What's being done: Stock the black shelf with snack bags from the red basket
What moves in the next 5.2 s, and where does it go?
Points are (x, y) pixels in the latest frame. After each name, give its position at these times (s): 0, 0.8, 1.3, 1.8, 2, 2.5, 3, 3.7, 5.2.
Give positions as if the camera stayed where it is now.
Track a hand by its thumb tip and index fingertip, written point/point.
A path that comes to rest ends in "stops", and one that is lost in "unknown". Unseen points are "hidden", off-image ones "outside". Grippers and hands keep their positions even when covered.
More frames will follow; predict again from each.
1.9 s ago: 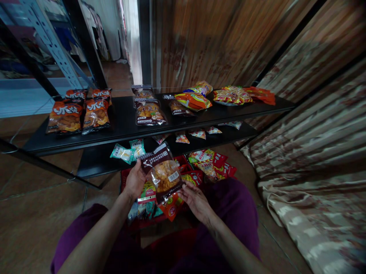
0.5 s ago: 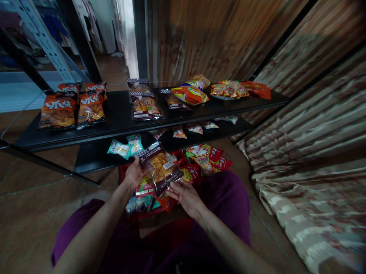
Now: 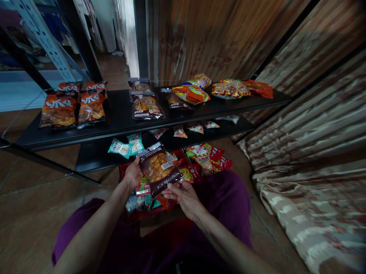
brown potato chip bag with checkered top: (160, 168) (154, 174) (168, 176) (167, 174) (163, 170) (166, 169) (168, 161) (166, 135) (155, 101)
left hand: (140, 157)/(144, 156) (145, 161)/(148, 164) (152, 161)/(152, 160) (159, 169)/(161, 167) (157, 166)/(157, 164) (163, 177)/(163, 165) (166, 169)/(164, 156) (163, 134)/(158, 128) (151, 99)/(150, 95)
right hand: (168, 184)/(175, 188) (158, 198)/(165, 172) (174, 190)/(171, 172) (176, 186)/(172, 173) (174, 182)/(170, 174) (176, 178)/(173, 172) (180, 170)/(175, 164) (178, 140)/(173, 139) (171, 100)/(167, 102)

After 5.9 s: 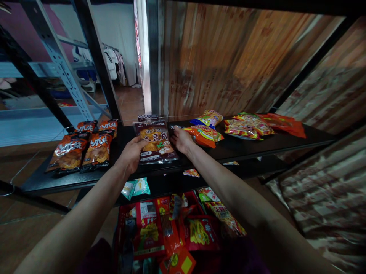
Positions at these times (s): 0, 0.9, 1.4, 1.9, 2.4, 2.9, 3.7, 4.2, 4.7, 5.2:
brown potato chip bag with checkered top: (155, 142) (170, 128) (174, 122) (173, 120) (171, 121) (172, 122) (172, 122) stops
brown potato chip bag with checkered top: (176, 130) (176, 130) (176, 130) (176, 130) (176, 130) (176, 130) (176, 130) (196, 131) (199, 137) (188, 159)
orange and yellow snack bag: (204, 135) (204, 135) (204, 135) (204, 135) (204, 135) (204, 135) (204, 135) (221, 136) (223, 139) (229, 144)
left hand: (150, 141)/(150, 135) (167, 127)/(164, 122) (172, 125)/(166, 120) (174, 126)/(169, 122) (176, 126)/(171, 123) (177, 126)/(172, 123) (179, 124)/(175, 123) (192, 138)/(190, 137) (193, 140)/(193, 138) (172, 175)/(170, 172)
right hand: (174, 126)/(173, 125) (180, 129)/(180, 128) (183, 125)/(185, 120) unknown

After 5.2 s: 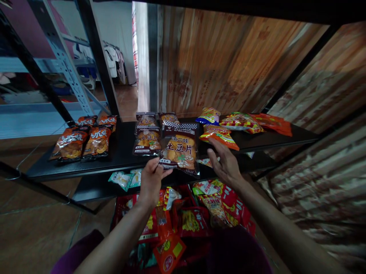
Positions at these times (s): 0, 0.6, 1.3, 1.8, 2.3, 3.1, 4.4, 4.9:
brown potato chip bag with checkered top: (179, 148) (175, 172) (169, 203) (166, 215) (171, 218) (172, 206) (174, 199) (172, 192)
left hand: (165, 163)/(163, 160) (166, 201)/(160, 193) (152, 214)/(150, 206) (145, 183)/(144, 185) (151, 182)/(149, 185) (152, 203)/(156, 202) (162, 235)/(159, 239) (174, 230)/(170, 233)
right hand: (208, 150)/(206, 140) (193, 206)/(192, 191) (189, 244)/(187, 220) (187, 252)/(186, 234) (194, 265)/(187, 233) (194, 185)/(193, 186) (192, 180)/(193, 180) (190, 175)/(191, 174)

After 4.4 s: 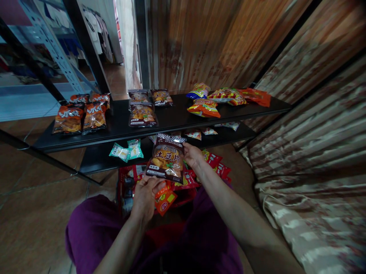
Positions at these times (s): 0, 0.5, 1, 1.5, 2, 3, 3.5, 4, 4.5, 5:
brown potato chip bag with checkered top: (167, 158) (166, 154) (166, 156) (167, 159) (170, 158) (159, 171) (155, 170) stops
left hand: (158, 176)/(155, 178) (167, 174)/(164, 176) (173, 178)/(167, 180) (175, 184)/(169, 185) (175, 184)/(171, 187) (158, 172)/(158, 162) (148, 171)/(154, 165) (134, 159)/(138, 155) stops
right hand: (182, 144)/(183, 143) (180, 140)/(181, 139) (180, 139)/(182, 140) (180, 143)/(182, 142) (184, 147)/(184, 148) (159, 166)/(152, 164) (174, 178)/(170, 173) (171, 186)/(168, 175) (167, 186)/(172, 188) (171, 187)/(174, 187)

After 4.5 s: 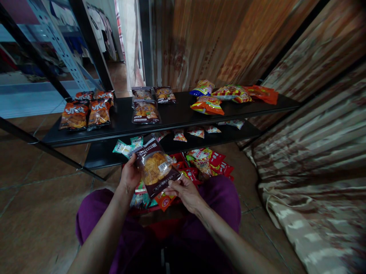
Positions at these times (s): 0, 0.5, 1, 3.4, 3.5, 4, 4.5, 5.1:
brown potato chip bag with checkered top: (157, 167) (158, 167) (162, 168) (176, 164) (175, 163) (178, 148) (180, 98) (172, 100)
left hand: (137, 154)/(141, 152) (135, 154)/(140, 151) (143, 154)/(147, 151) (162, 165)/(161, 163) (166, 173)/(165, 170) (176, 170)/(171, 158) (171, 119)/(169, 107) (168, 114)/(170, 107)
right hand: (169, 181)/(174, 183) (173, 182)/(175, 182) (178, 185)/(183, 188) (185, 175)/(185, 162) (184, 171)/(183, 161) (189, 167)/(188, 155) (187, 117)/(194, 109) (180, 111)/(182, 105)

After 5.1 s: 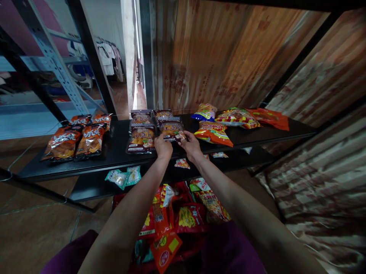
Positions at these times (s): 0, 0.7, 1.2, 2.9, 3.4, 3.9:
left hand: (167, 142)/(168, 134) (166, 142)/(168, 135) (167, 143)/(166, 137) (132, 125)/(133, 123) (135, 128)/(135, 124) (135, 128)/(134, 123)

